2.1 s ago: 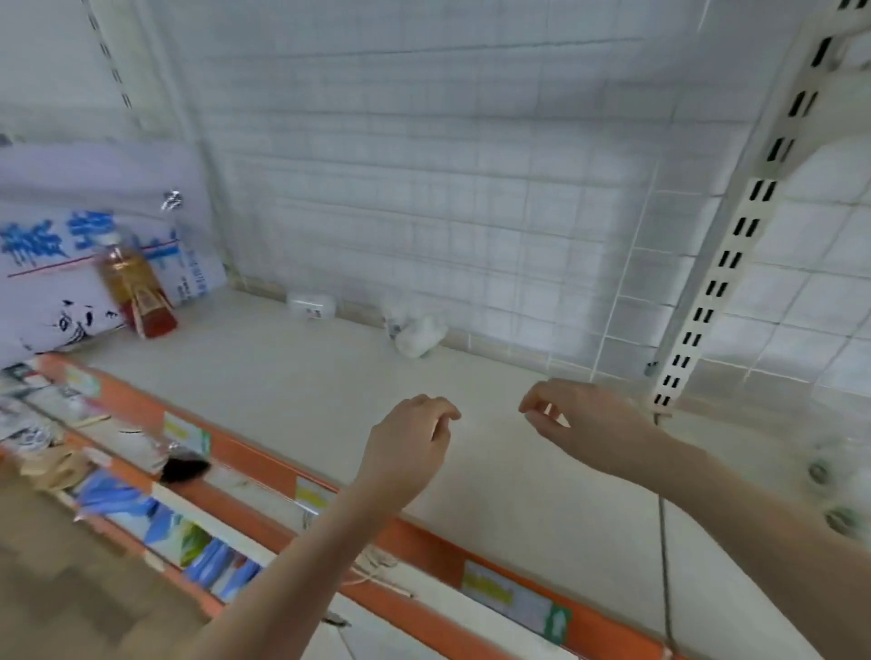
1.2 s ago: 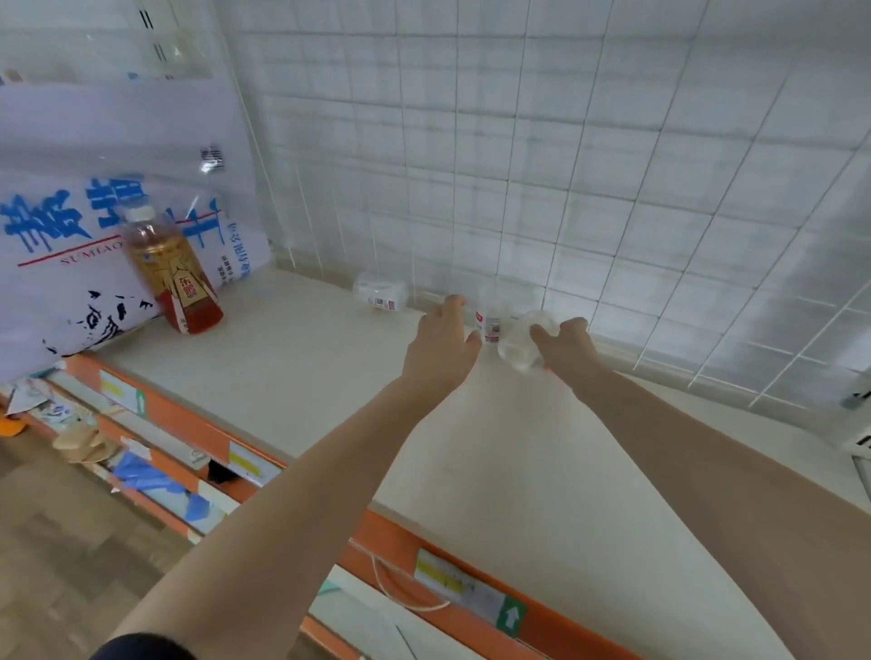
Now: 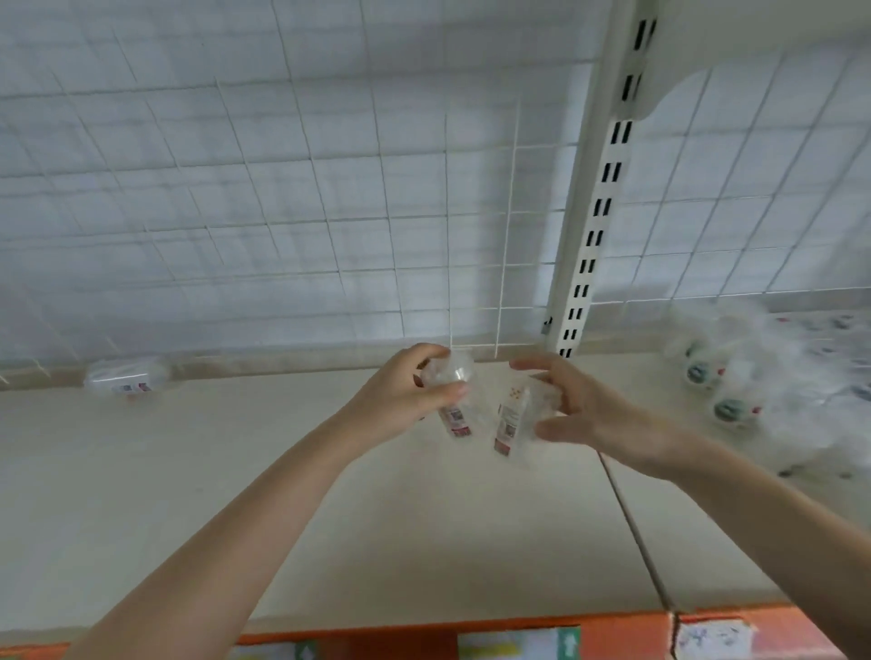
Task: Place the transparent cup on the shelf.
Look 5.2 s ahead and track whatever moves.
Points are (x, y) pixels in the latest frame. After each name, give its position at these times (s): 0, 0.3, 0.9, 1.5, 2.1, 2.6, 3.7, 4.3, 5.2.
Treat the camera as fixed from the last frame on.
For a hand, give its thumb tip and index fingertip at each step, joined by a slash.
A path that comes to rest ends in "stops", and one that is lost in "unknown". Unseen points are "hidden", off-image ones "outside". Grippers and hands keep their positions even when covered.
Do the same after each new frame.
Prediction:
clear plastic cup with label: (453, 397) (610, 434) (774, 489) (783, 503) (770, 491) hidden (786, 536) stops
clear cup in plastic wrap: (521, 416) (710, 471) outside outside outside (868, 521) (839, 503) (840, 504) (829, 503)
left hand: (468, 381)/(455, 348) (661, 423)/(625, 381) outside/(785, 433) (865, 523)/(795, 440) (830, 523)/(781, 435) outside outside outside/(870, 457) (866, 457)/(825, 412)
right hand: (527, 432)/(508, 370) (702, 489)/(684, 421) outside/(834, 486) outside outside outside outside outside outside/(854, 419)

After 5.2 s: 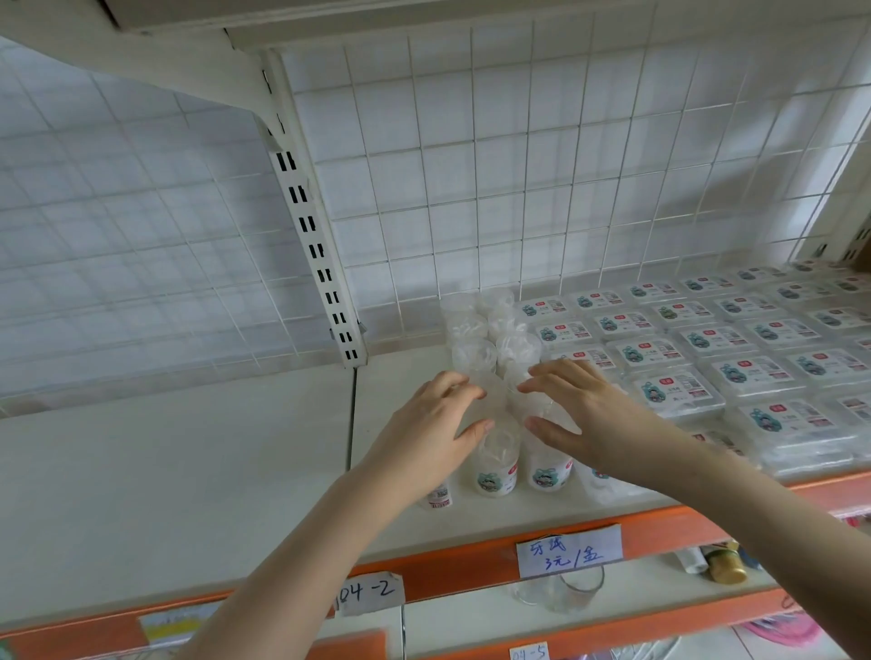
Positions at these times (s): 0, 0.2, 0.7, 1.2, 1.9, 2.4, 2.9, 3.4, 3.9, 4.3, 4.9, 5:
clear plastic cup with label: (438, 493) (438, 493) (434, 466) (398, 365) (428, 321) stops
left hand: (493, 417)/(487, 383) (494, 417)/(488, 384) (457, 484)/(447, 403) (405, 373)/(395, 340) (441, 319)/(415, 311) (413, 299)/(399, 302) (271, 430)/(283, 428) outside outside outside outside outside
right hand: (523, 421)/(517, 385) (526, 420)/(518, 388) (532, 406)/(519, 388) (472, 360)/(458, 362) (472, 330)/(464, 330) (464, 327)/(457, 330) (317, 349)/(320, 355) (49, 465)/(55, 466) outside outside outside outside

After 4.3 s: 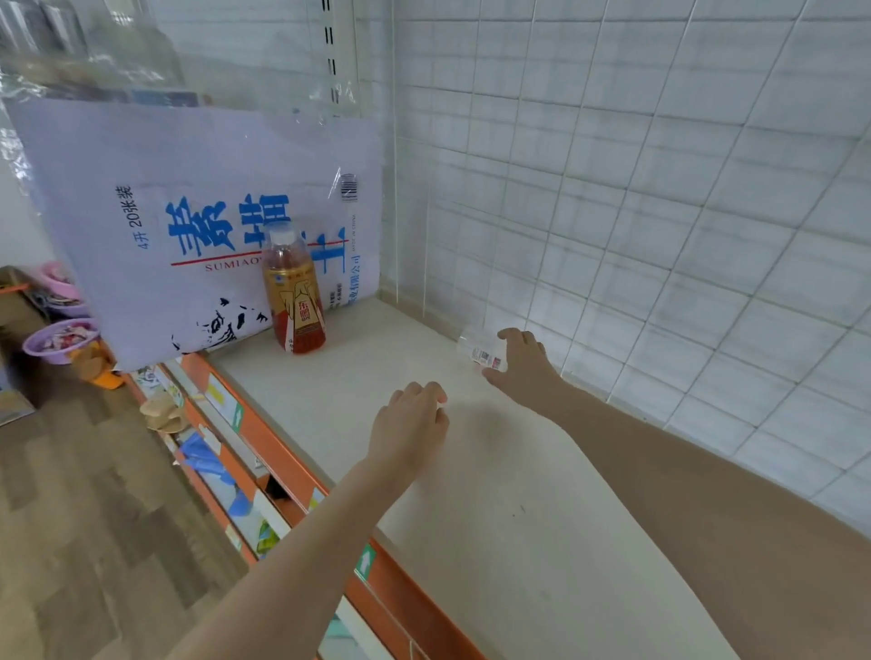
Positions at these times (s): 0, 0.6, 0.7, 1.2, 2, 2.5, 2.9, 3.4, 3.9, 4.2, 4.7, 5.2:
clear plastic cup with label: (483, 350) (471, 380) (488, 389) (710, 500) outside outside outside outside outside outside outside outside
left hand: (435, 404)/(440, 391) (442, 411)/(449, 387) (455, 415)/(457, 387) (724, 487)/(682, 452) outside unknown
right hand: (485, 368)/(501, 332) (479, 398)/(493, 365) (493, 409)/(511, 378) (756, 526)/(754, 500) outside outside outside outside outside outside outside outside

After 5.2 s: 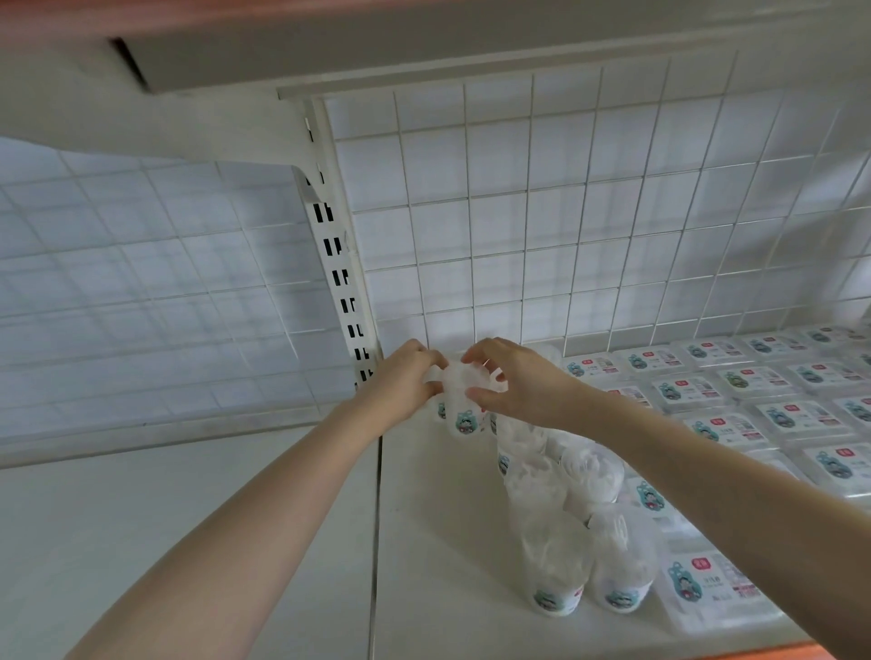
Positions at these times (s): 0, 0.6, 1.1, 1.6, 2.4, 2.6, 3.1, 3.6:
clear plastic cup with label: (438, 391) (452, 380) (452, 377) (460, 374) stops
clear plastic cup with label: (467, 400) (475, 425) (474, 421) (470, 420) (465, 417) (465, 418) (470, 414) (472, 418)
left hand: (446, 381)/(446, 363) (457, 381)/(449, 371) (459, 375)/(454, 362) (478, 424)/(468, 391) (459, 399)/(454, 383) (442, 361)/(442, 357) (457, 373)/(446, 361) (455, 385)/(446, 364)
right hand: (463, 389)/(460, 360) (468, 418)/(456, 390) (465, 414)/(455, 387) (515, 366)/(507, 358) (525, 394)/(515, 389) (522, 397)/(512, 391) (517, 412)/(511, 396) (521, 504)/(504, 465)

